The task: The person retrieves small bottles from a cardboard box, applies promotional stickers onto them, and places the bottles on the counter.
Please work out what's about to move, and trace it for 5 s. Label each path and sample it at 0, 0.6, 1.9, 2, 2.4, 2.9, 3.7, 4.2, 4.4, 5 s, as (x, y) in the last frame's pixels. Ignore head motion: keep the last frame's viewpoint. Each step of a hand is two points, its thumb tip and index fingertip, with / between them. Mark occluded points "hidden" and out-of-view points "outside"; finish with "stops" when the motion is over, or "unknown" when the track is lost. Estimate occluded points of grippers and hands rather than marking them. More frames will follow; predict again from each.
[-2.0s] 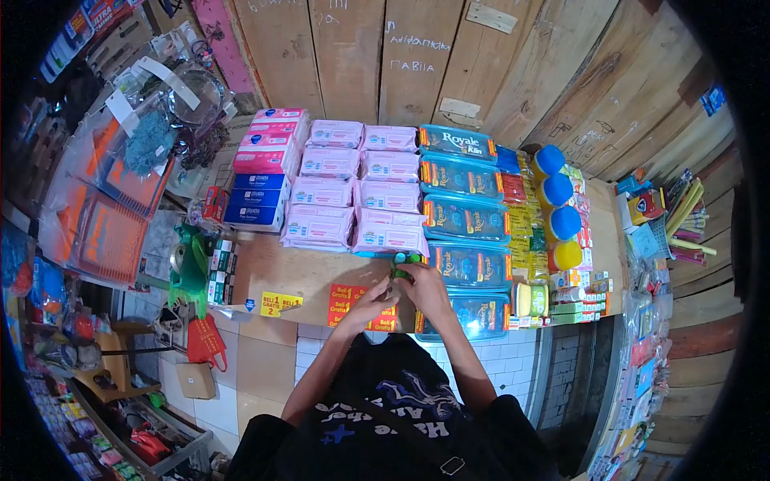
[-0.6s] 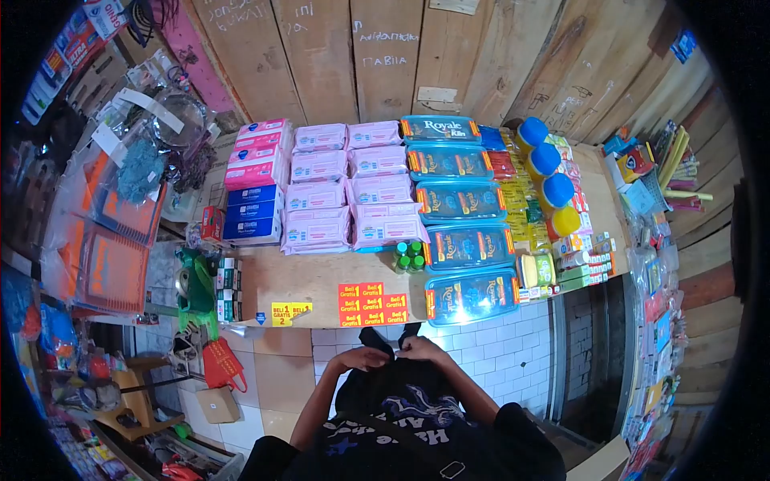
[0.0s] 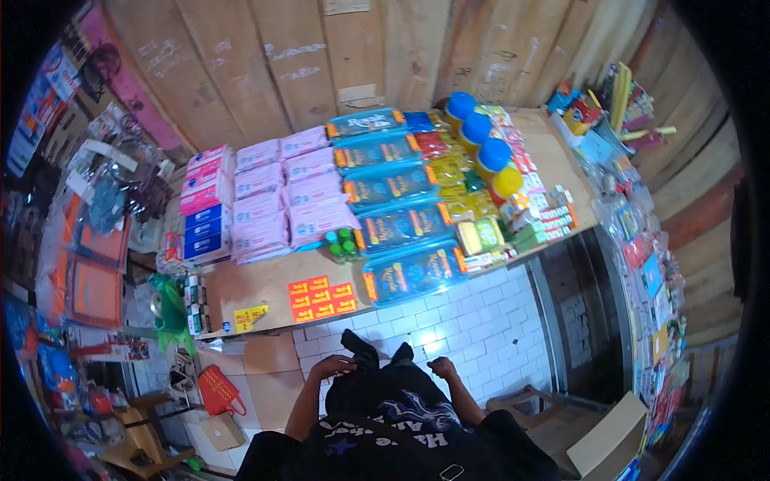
green oil bottle with purple cap: hidden hidden (597, 447) (597, 447) (597, 447) (597, 447) (589, 446) (612, 452) (620, 454) (630, 457)
left hand: (355, 366)/(357, 364) (426, 365)/(421, 355) (527, 336)/(520, 338) (538, 344)/(532, 344) (602, 383)/(597, 381) (664, 416)/(656, 421) (640, 443)/(637, 445) (638, 444)/(634, 447) (634, 443)/(632, 446) (634, 451)/(628, 454)
right hand: (425, 364)/(431, 367) (460, 408)/(456, 416) (486, 398)/(475, 402) (497, 401)/(489, 406) (538, 423)/(529, 423) outside/(526, 475) (588, 441)/(581, 447) (612, 452)/(609, 449) (619, 455)/(617, 450) (634, 447)/(628, 459)

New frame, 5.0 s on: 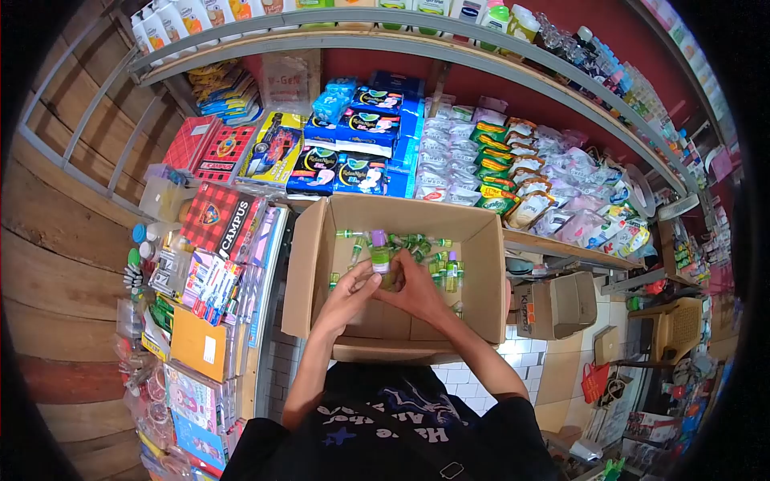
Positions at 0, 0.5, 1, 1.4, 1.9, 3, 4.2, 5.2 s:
green oil bottle with purple cap: (380, 256) (375, 258) (381, 266) (379, 271) (380, 274) (377, 276) (373, 283) (369, 314)
green oil bottle with purple cap: (452, 271) (452, 271) (452, 271) (450, 267) (445, 270) (444, 253) (402, 283) (395, 311)
left hand: (378, 278)/(377, 260) (382, 283)/(379, 255) (387, 291)/(392, 269) (383, 293)/(389, 272) (382, 295)/(389, 274) (379, 297)/(387, 278) (372, 309)/(378, 280) (377, 337)/(367, 304)
right hand: (374, 292)/(396, 271) (380, 291)/(392, 278) (453, 257)/(459, 256) (450, 271)/(456, 264) (445, 269)/(454, 269) (435, 268)/(447, 263) (399, 302)/(405, 273) (399, 331)/(396, 299)

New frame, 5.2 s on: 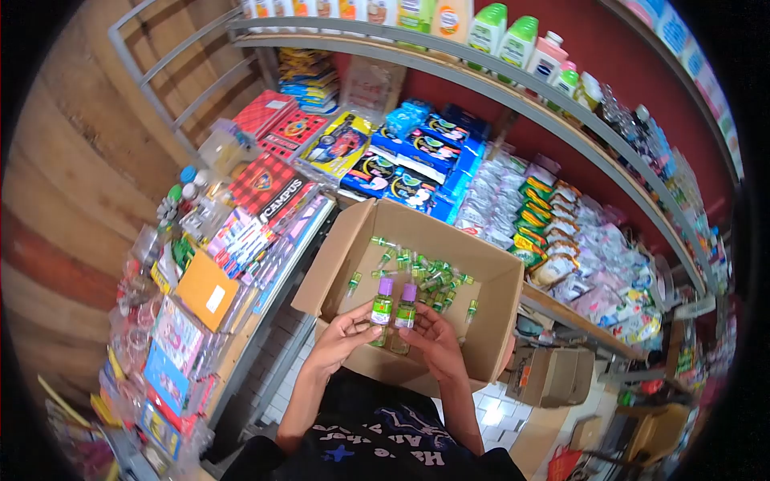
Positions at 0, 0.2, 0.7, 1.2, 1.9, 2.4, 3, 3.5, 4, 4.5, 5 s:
green oil bottle with purple cap: (381, 309) (372, 331) (346, 406) outside outside outside outside outside outside hidden hidden
green oil bottle with purple cap: (405, 314) (397, 333) (367, 404) outside outside outside outside outside outside outside outside
left hand: (382, 330)/(382, 301) (376, 355)/(370, 325) (360, 433)/(342, 406) outside outside outside outside unknown
right hand: (403, 333)/(409, 305) (401, 351)/(398, 323) (377, 422)/(360, 394) outside outside outside outside outside outside unknown

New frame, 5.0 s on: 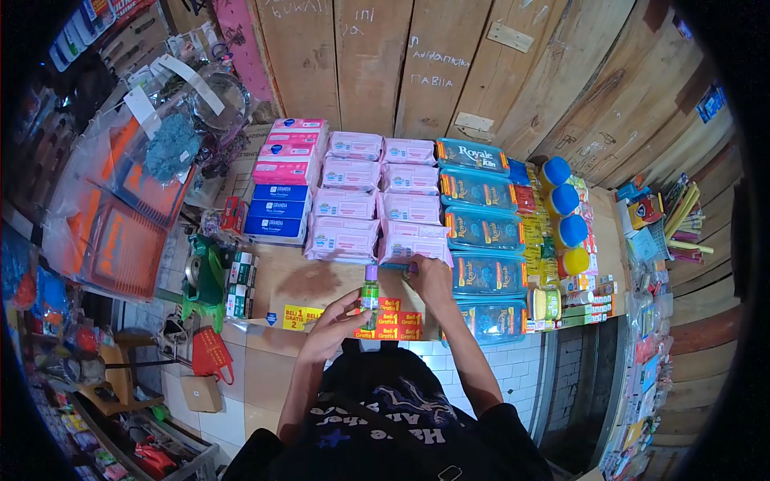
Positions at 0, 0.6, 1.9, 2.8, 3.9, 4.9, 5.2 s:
green oil bottle with purple cap: (369, 295) (375, 297) (409, 287) (413, 282) (413, 282) (413, 282) hidden
left hand: (367, 315)/(368, 290) (372, 316)/(374, 292) (403, 311)/(407, 286) (390, 322)/(394, 304) (344, 372)/(340, 376) (431, 414)/(421, 407) (472, 418)/(470, 405)
right hand: (413, 271)/(414, 263) (408, 273)/(414, 263) (416, 287)/(417, 275) (398, 319)/(408, 326) (402, 388)/(402, 398) (398, 462)/(391, 464) (420, 455)/(409, 456)

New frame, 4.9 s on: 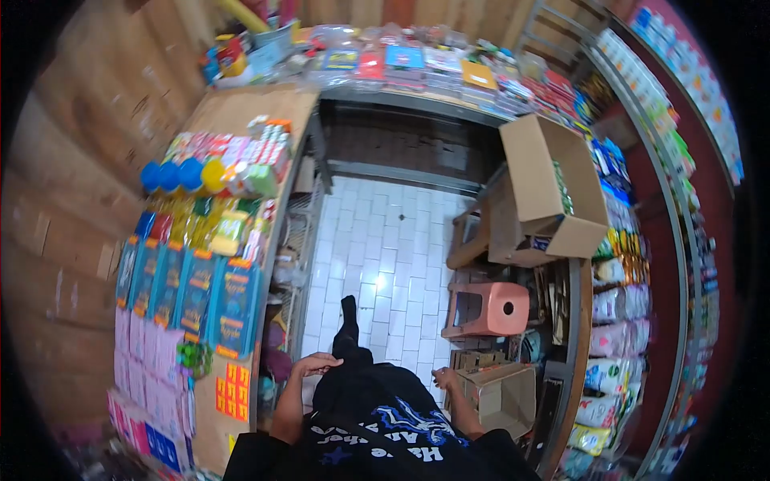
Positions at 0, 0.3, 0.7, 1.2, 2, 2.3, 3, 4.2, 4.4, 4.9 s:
small green bottle with clear cap: hidden hidden hidden (548, 168) (548, 168) (548, 168) (551, 169) (569, 141) stops
left hand: (343, 360)/(337, 366) (355, 317)/(338, 318) (360, 277)/(347, 275) (402, 229)/(393, 236) (534, 90)/(533, 100) (567, 116)/(568, 118) (574, 126)/(574, 128) (567, 137)/(574, 140) stops
right hand: (429, 372)/(434, 377) (418, 356)/(418, 365) (421, 319)/(418, 327) (454, 279)/(450, 289) (582, 269)/(574, 266) (601, 196)/(599, 200) (552, 172)/(556, 170) (579, 136)/(577, 145) (575, 149)/(572, 157) (537, 186)/(547, 177)

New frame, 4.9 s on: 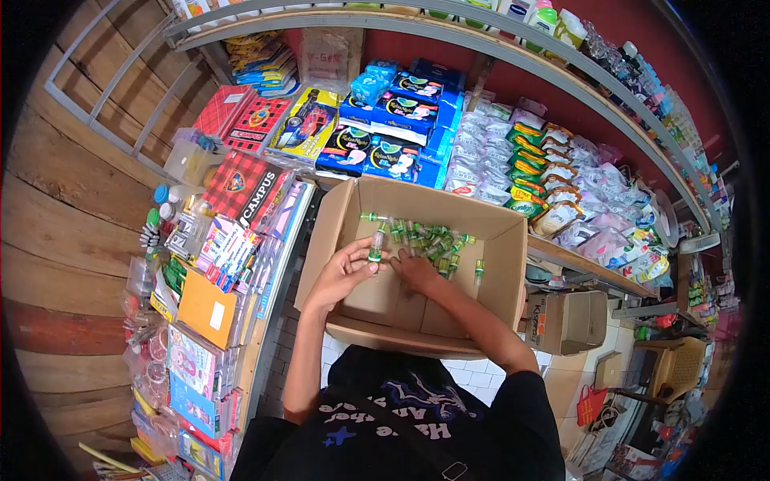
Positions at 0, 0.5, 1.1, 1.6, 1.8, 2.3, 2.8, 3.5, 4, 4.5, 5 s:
small green bottle with clear cap: (375, 250) (375, 251) (365, 259) (356, 288) (350, 304) (363, 367) (363, 444) outside outside outside outside
small green bottle with clear cap: (404, 272) (399, 263) (391, 258) (373, 296) (368, 310) (381, 374) (373, 453) outside outside outside outside
left hand: (377, 267)/(378, 239) (375, 267)/(376, 240) (365, 275)/(366, 243) (353, 308)/(353, 274) (350, 325)/(345, 290) (373, 388)/(354, 359) (377, 461)/(349, 444) outside outside outside outside
right hand: (411, 296)/(396, 262) (400, 281)/(393, 245) (392, 286)/(389, 234) (375, 327)/(372, 268) (374, 339)/(365, 282) (397, 394)/(367, 353) (396, 460)/(352, 447) outside outside outside outside

